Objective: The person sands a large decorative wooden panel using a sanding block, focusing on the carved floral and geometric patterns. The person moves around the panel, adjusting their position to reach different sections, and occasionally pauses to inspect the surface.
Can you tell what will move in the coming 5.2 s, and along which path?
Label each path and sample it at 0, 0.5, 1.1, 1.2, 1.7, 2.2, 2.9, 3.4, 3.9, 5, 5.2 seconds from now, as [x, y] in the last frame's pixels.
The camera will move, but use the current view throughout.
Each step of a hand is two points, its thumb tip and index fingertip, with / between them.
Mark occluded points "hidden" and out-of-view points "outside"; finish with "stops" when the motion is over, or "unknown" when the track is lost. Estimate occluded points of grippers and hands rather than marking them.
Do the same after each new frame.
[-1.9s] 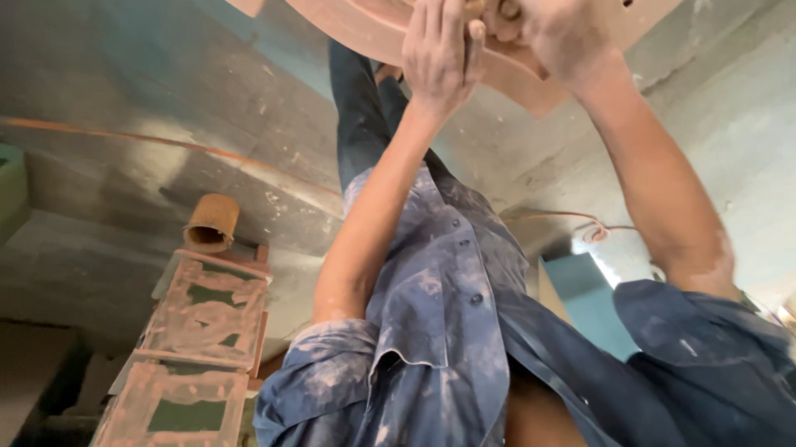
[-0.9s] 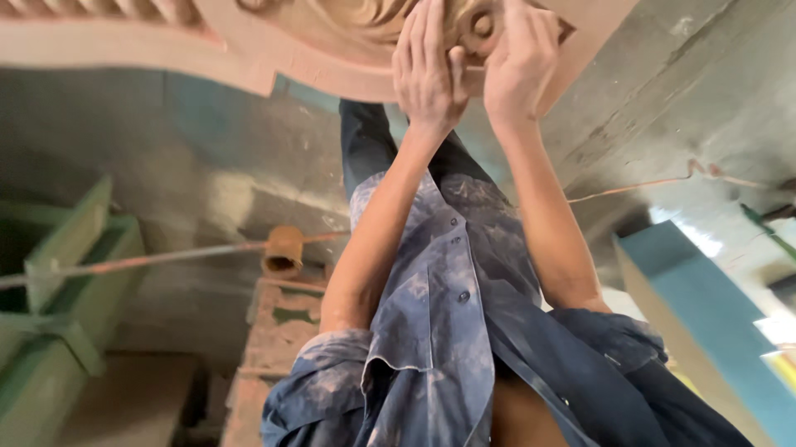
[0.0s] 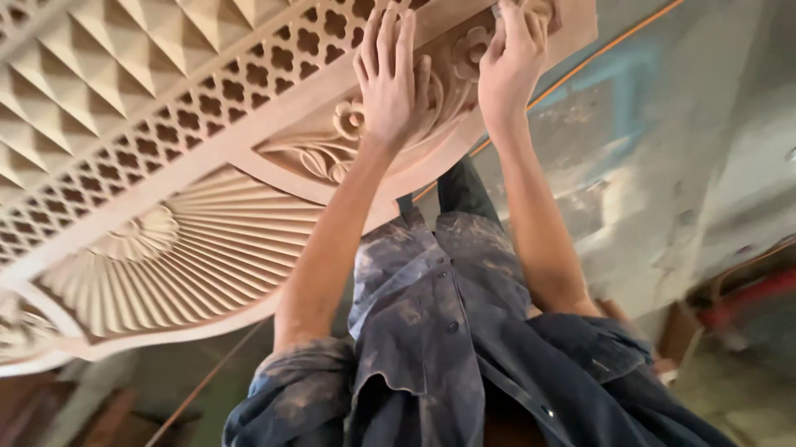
small grey sandpaper piece: [498, 11] hidden hidden hidden hidden [521, 67] hidden hidden hidden hidden hidden
left hand: [422, 58]/[402, 13] [427, 54]/[406, 8] [429, 56]/[412, 11] [429, 56]/[412, 11] [430, 57]/[414, 11] [426, 54]/[411, 9] [428, 51]/[411, 4] [420, 52]/[401, 7] [414, 49]/[386, 10] [475, 107]/[436, 133] [474, 103]/[437, 132]
right hand: [502, 32]/[500, 12] [497, 35]/[496, 3] [496, 59]/[505, 35] [496, 59]/[507, 37] [504, 50]/[517, 23] [514, 67]/[522, 56] [502, 24]/[502, 7] [449, 67]/[437, 58] [475, 98]/[467, 94] [506, 102]/[489, 105] [495, 78]/[492, 81]

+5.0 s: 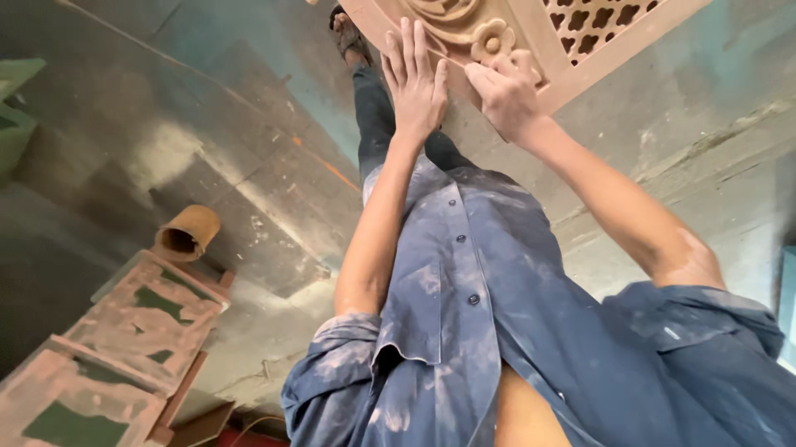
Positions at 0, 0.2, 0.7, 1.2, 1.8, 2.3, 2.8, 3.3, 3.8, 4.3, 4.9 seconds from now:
small grey sandpaper piece: hidden hidden hidden [507, 65] hidden hidden hidden hidden [504, 24] stops
left hand: [443, 59]/[417, 21] [446, 57]/[419, 21] [448, 55]/[421, 19] [448, 62]/[422, 28] [445, 63]/[422, 31] [449, 63]/[424, 33] [449, 63]/[431, 37] [449, 63]/[426, 36] [454, 58]/[424, 9] [522, 37]/outside [467, 67]/outside
right hand: [471, 71]/[466, 57] [486, 55]/[481, 56] [489, 70]/[477, 56] [507, 70]/[501, 51] [506, 68]/[501, 51] [511, 62]/[501, 48] [501, 68]/[496, 46] [479, 75]/[476, 66] [523, 63]/[549, 29] [557, 62]/[600, 25] [493, 81]/[526, 51]

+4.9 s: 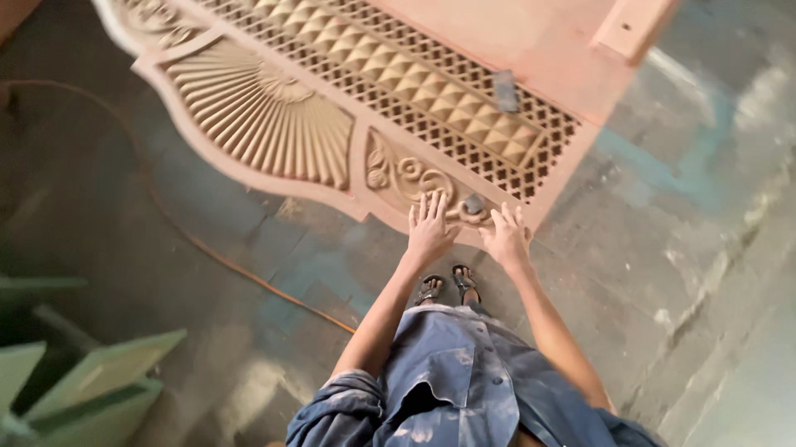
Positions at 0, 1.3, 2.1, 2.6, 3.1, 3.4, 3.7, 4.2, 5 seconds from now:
left hand: [460, 229]/[443, 195] [282, 309]/[245, 324] outside outside outside outside outside outside outside
right hand: [483, 233]/[495, 212] [293, 286]/[272, 272] outside outside outside outside outside outside outside

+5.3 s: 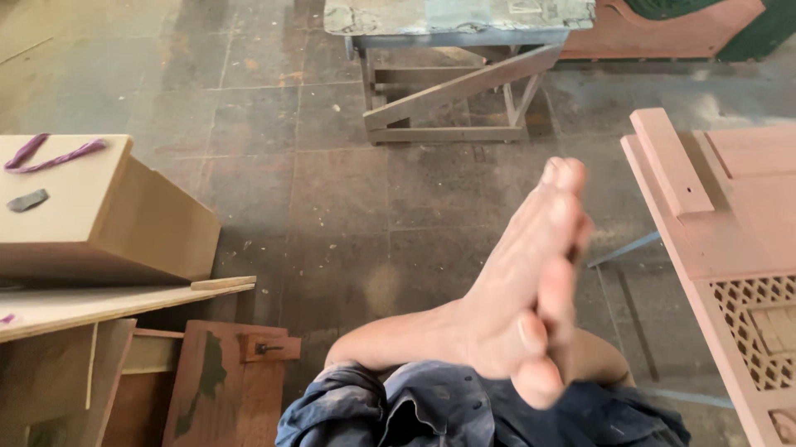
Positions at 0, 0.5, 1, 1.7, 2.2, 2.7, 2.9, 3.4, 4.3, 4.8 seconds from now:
left hand: [539, 328]/[562, 198] [682, 321]/[747, 254] [700, 66]/[724, 32] outside outside outside outside outside outside outside
right hand: [511, 296]/[527, 190] [644, 237]/[691, 162] [658, 294]/[667, 240] outside outside outside outside outside outside outside

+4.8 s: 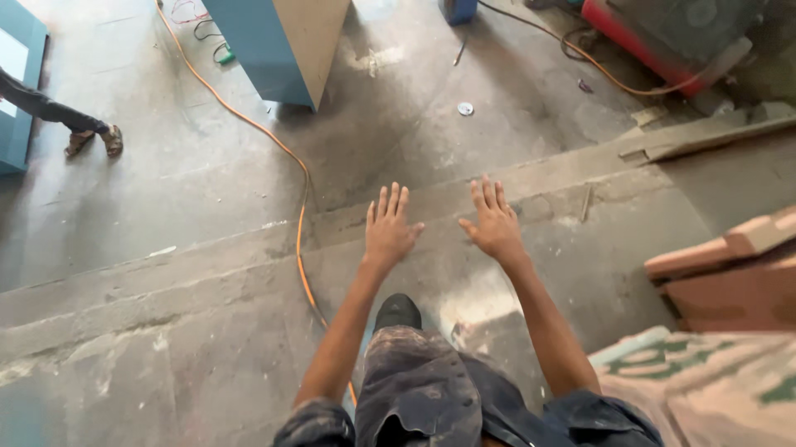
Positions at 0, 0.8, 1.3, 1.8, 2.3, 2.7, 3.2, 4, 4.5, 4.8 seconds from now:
left hand: [420, 226]/[402, 187] [388, 73]/[375, 48] [398, 47]/[382, 37] outside outside outside outside outside outside outside
right hand: [463, 224]/[476, 183] [440, 78]/[449, 52] [441, 30]/[446, 9] outside outside outside outside outside outside outside

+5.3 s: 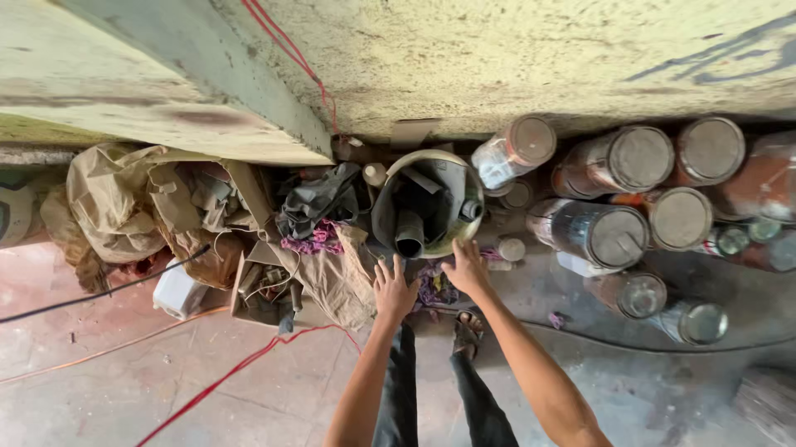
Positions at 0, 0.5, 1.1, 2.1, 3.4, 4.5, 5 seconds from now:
large dark grey sandpaper roll: [405, 226] [400, 216] [380, 238] [407, 216] stops
left hand: [421, 278]/[393, 247] [402, 228]/[371, 209] [366, 295]/[359, 273] [421, 268]/[389, 249] outside unknown
right hand: [442, 263]/[457, 235] [443, 223]/[453, 226] [405, 273]/[402, 244] [466, 234]/[486, 222] [421, 391]/[404, 351] outside/[473, 430] outside/[467, 405]

